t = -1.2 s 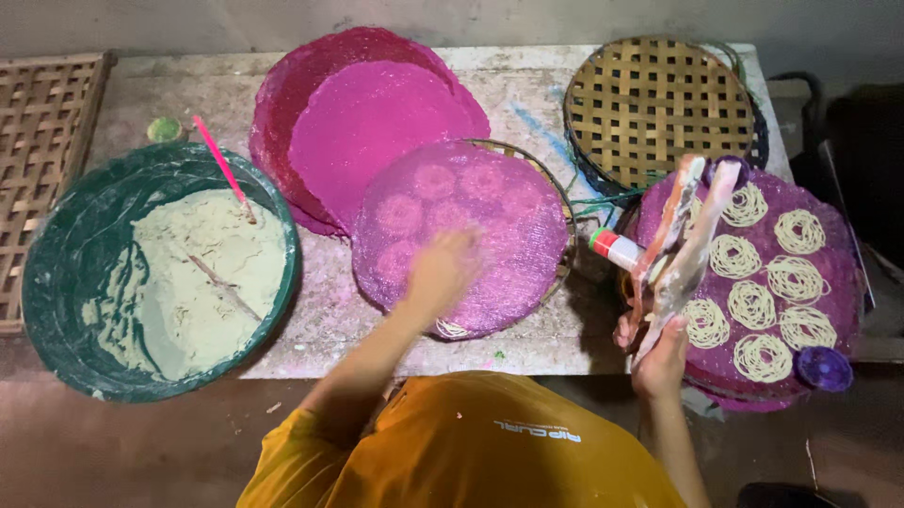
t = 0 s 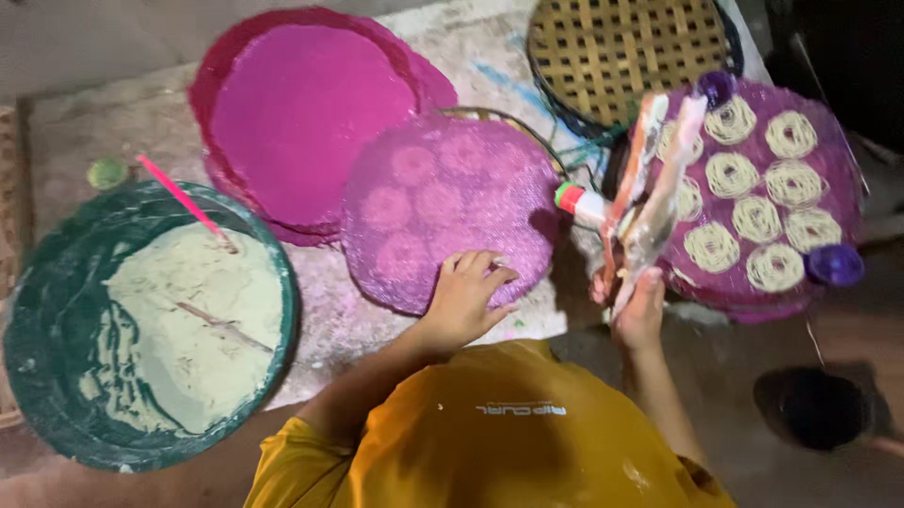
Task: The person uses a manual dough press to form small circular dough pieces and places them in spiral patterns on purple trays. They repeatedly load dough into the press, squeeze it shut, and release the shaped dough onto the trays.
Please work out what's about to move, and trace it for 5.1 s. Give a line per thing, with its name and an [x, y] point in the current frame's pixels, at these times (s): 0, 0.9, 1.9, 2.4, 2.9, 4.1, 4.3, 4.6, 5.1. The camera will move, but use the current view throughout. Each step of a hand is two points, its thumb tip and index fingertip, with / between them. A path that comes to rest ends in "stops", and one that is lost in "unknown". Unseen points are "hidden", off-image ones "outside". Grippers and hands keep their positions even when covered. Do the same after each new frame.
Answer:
manual dough press: [638, 212] [468, 397] [127, 344] [7, 378] [14, 381] [157, 345] [106, 364] [141, 353] [108, 357]
wooden dough stick: [226, 327] [226, 327] [226, 327] [173, 253] hidden [189, 314] [158, 293] [190, 329] [177, 306]
translucent purple mesh sheet: [449, 214] [409, 188] stops
left hand: [507, 308]/[510, 275] [470, 362]/[488, 345] [166, 406]/[171, 383] [48, 375]/outside [53, 371]/[8, 373] [184, 333]/[164, 318] [149, 347]/[99, 326] [160, 341]/[122, 315] [123, 349]/[88, 322]
right hand: [659, 270]/[609, 264] [533, 365]/[520, 321] [86, 280]/[6, 263] [192, 237]/[196, 227] [160, 272]/[170, 265] [167, 314]/[148, 318] [146, 278]/[128, 285] [154, 323]/[134, 328] [126, 310]/[103, 318]

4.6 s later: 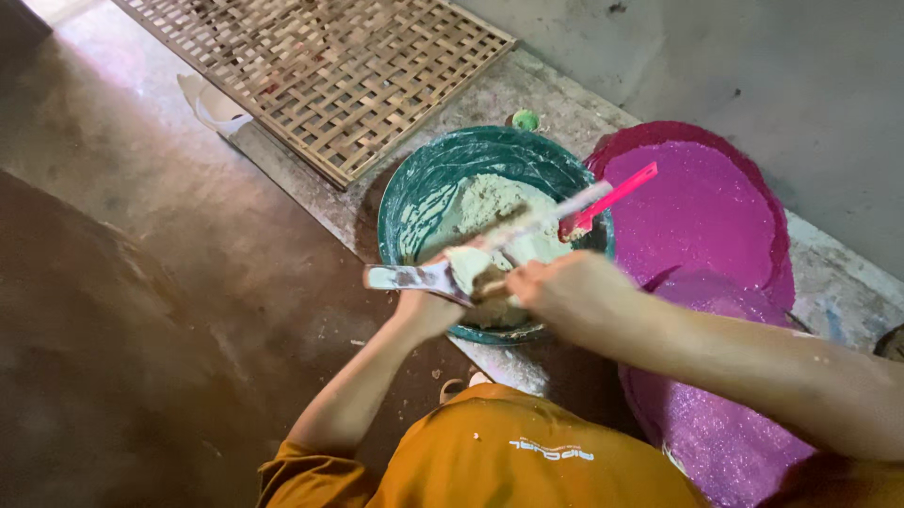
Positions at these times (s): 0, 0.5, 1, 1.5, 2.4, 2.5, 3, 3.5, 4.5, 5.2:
manual dough press: [460, 271] [451, 256] [462, 248] [445, 208] [483, 180] [591, 253] outside outside [796, 403] [802, 397]
wooden dough stick: [494, 289] [510, 271] hidden hidden hidden hidden [450, 254] stops
left hand: [476, 277]/[481, 242] [462, 261]/[470, 229] [489, 268]/[495, 236] [451, 216]/[427, 171] [481, 232]/[483, 212] [544, 299]/[549, 301] outside/[746, 456] outside [721, 293]/[743, 301] [737, 284]/[774, 315]
right hand: [547, 294]/[534, 284] [570, 283]/[553, 272] [516, 268]/[511, 258] [504, 264]/[493, 227] [567, 249]/[563, 205] [675, 258]/[675, 192] outside outside [865, 463]/[824, 505] [866, 459]/[823, 479]

